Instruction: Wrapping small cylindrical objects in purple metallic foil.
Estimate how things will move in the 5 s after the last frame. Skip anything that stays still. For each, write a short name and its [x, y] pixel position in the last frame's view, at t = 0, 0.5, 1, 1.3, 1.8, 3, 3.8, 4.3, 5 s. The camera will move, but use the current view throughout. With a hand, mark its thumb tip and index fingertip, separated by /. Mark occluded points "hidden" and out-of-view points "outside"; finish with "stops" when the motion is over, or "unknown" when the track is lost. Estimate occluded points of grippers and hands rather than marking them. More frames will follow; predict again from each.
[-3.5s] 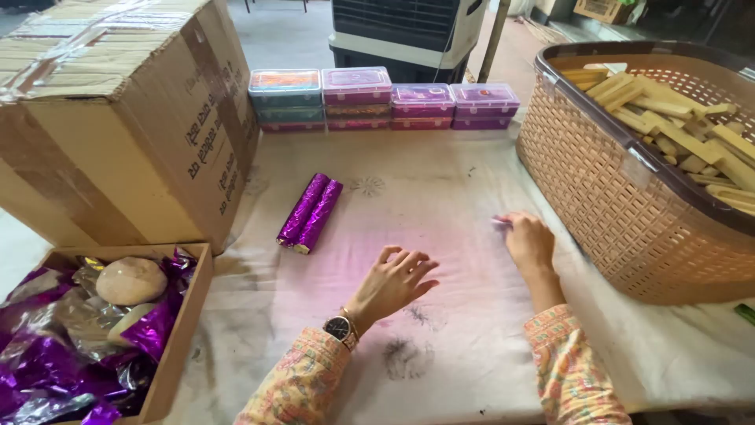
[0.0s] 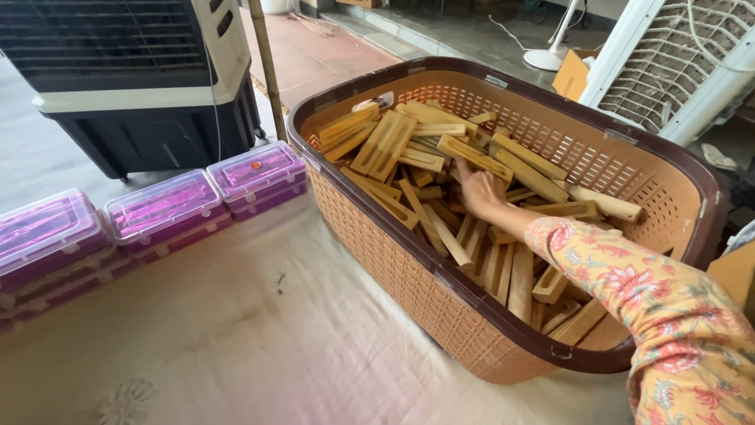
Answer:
slotted wooden cylinder: hidden [478, 176] [476, 197] [464, 186] outside outside outside outside outside
slotted wooden cylinder: hidden [472, 159] [465, 185] [471, 166] outside outside stops
right hand: [468, 179]/[465, 154] [481, 170]/[477, 150] [501, 169]/[494, 150] [544, 160]/[553, 124] outside outside outside outside outside

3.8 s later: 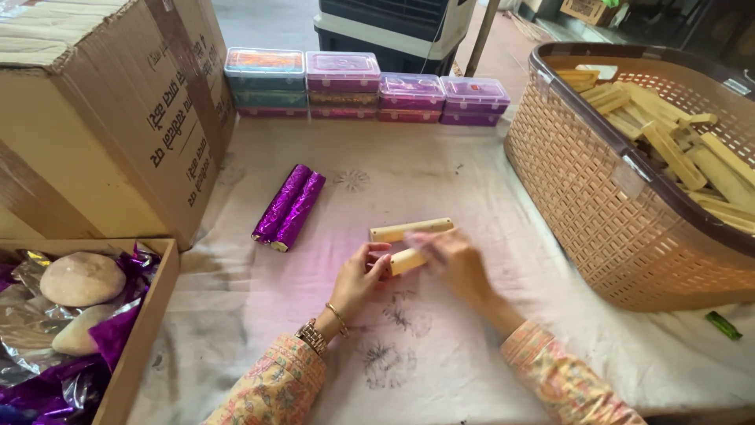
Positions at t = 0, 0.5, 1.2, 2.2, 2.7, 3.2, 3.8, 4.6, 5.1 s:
small pale pink cloth: [422, 242] [441, 232] [410, 249] [444, 230] [433, 235] [406, 248] [403, 248] [402, 251] [449, 220]
left hand: [387, 258]/[385, 247] [386, 256]/[376, 249] [380, 256]/[370, 251] [387, 258]/[375, 253] [387, 259]/[375, 253] [384, 260]/[373, 254] [391, 264]/[377, 252] [395, 271]/[381, 256] [393, 264]/[386, 248]
right hand: [418, 249]/[416, 238] [438, 243]/[432, 232] [413, 261]/[402, 245] [446, 241]/[443, 230] [434, 245]/[426, 230] [411, 262]/[399, 244] [410, 269]/[394, 252] [416, 265]/[404, 250] [458, 235]/[445, 221]

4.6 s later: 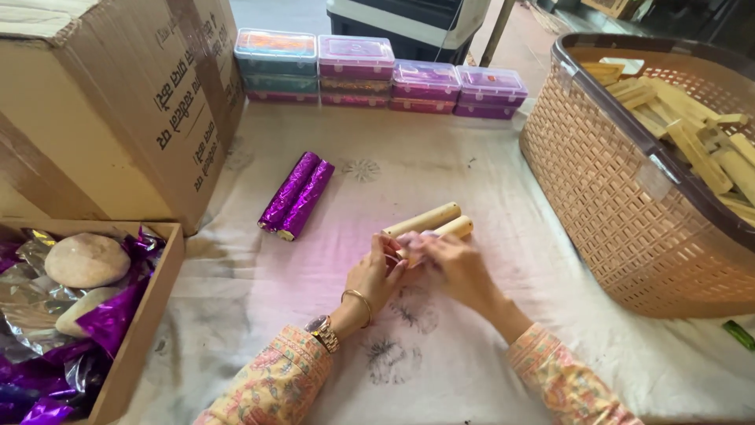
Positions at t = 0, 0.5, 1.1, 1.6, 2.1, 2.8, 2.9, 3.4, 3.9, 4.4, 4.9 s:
slotted wooden cylinder: [435, 237] [432, 240] [443, 245] [427, 255] [439, 244] [430, 253] [433, 251] [434, 247] [438, 243] stops
small pale pink cloth: [413, 243] [463, 213] [424, 251] [427, 244] [417, 252] [430, 240] [445, 231] [416, 246] [413, 249] stops
left hand: [404, 263]/[390, 247] [402, 256]/[396, 239] [416, 276]/[395, 244] [413, 278]/[392, 242] [411, 279]/[398, 234] stops
right hand: [427, 258]/[415, 242] [470, 229]/[459, 214] [434, 259]/[423, 235] [438, 255]/[426, 228] [424, 264]/[408, 238] [431, 253]/[428, 218] [444, 242]/[441, 212] [425, 254]/[414, 232] [415, 266]/[407, 237] [416, 267]/[405, 252] [416, 271]/[404, 254]

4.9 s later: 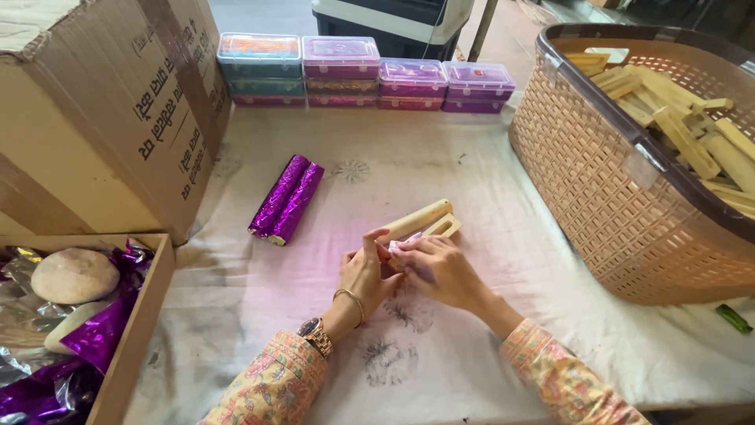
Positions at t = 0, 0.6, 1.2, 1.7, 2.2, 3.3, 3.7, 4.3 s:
small pale pink cloth: [401, 248] [411, 247] [423, 238] [416, 242] [405, 247] [400, 247] [431, 233] [423, 230]
right hand: [407, 269]/[394, 253] [416, 259]/[409, 249] [425, 247]/[424, 238] [422, 252]/[419, 244] [414, 261]/[409, 253] [410, 269]/[397, 253] [435, 244]/[429, 238] [427, 245]/[419, 234]

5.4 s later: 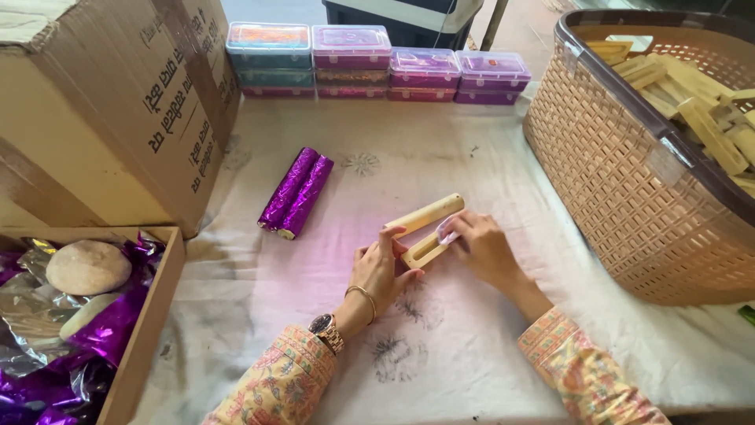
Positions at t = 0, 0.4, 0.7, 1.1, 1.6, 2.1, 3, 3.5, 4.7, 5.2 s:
small pale pink cloth: [448, 230] [430, 240] [435, 233] [415, 248] [422, 246] [443, 231] [415, 250] [432, 237] [413, 249] [427, 240]
left hand: [421, 275]/[402, 228] [418, 267]/[398, 225] [407, 251]/[392, 221] [402, 249]/[396, 238] [411, 269]/[397, 226] [415, 269]/[395, 224] stops
right hand: [448, 242]/[446, 237] [437, 250]/[431, 240] [443, 236]/[437, 225] [426, 261]/[420, 248] [431, 257]/[425, 244] [441, 246]/[436, 234] [420, 273]/[408, 254] [435, 255]/[427, 242] [418, 271]/[406, 257] [429, 260]/[418, 245]

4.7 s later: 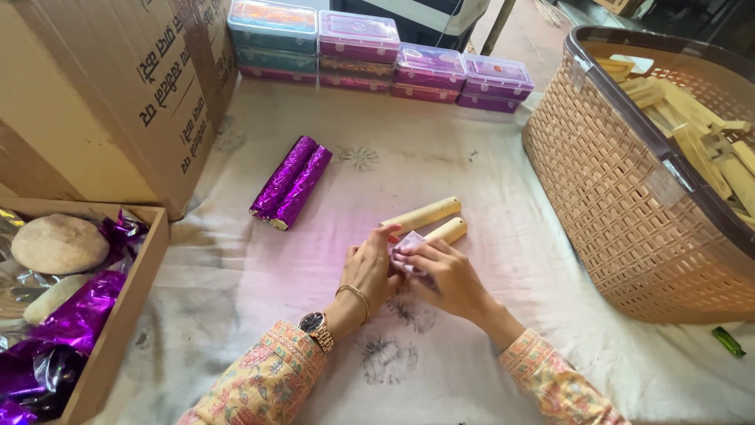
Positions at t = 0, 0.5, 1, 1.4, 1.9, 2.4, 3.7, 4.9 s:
small pale pink cloth: [409, 250] [423, 242] [437, 233] [447, 228] [443, 231] [422, 243] [452, 228] [445, 222]
left hand: [404, 274]/[395, 225] [408, 275]/[396, 227] [410, 275]/[397, 228] [410, 276]/[398, 229] [410, 276]/[398, 228] [407, 276]/[397, 229] [410, 275]/[397, 228] [394, 260]/[387, 225]
right hand: [413, 273]/[402, 258] [424, 262]/[415, 247] [437, 251]/[427, 239] [444, 245]/[437, 235] [446, 246]/[435, 236] [426, 263]/[417, 249] [451, 244]/[443, 233] [449, 239]/[441, 222]

